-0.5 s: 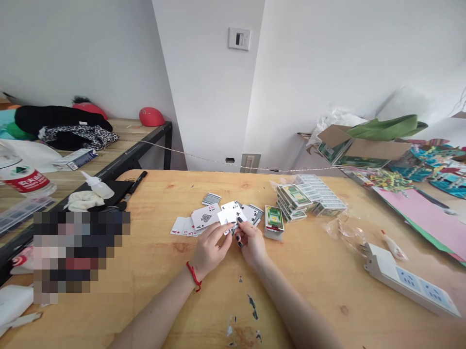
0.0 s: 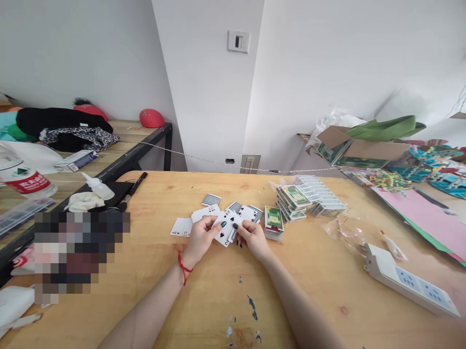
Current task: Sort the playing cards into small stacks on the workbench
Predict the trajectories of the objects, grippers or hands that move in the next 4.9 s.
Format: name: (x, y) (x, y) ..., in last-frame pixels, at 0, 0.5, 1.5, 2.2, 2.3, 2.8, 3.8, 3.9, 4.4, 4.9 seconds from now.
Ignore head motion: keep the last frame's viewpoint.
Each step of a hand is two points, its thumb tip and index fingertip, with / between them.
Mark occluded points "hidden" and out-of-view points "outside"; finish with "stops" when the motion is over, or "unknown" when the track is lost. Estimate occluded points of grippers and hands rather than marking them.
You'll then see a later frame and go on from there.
left hand: (224, 225)/(224, 218) (224, 223)/(224, 222) (223, 224)/(222, 227) (223, 225)/(218, 232) (223, 225)/(217, 232) (221, 225)/(215, 233) (221, 225)/(217, 234) (220, 224)/(215, 234) (222, 227)/(212, 235) (219, 225)/(222, 225)

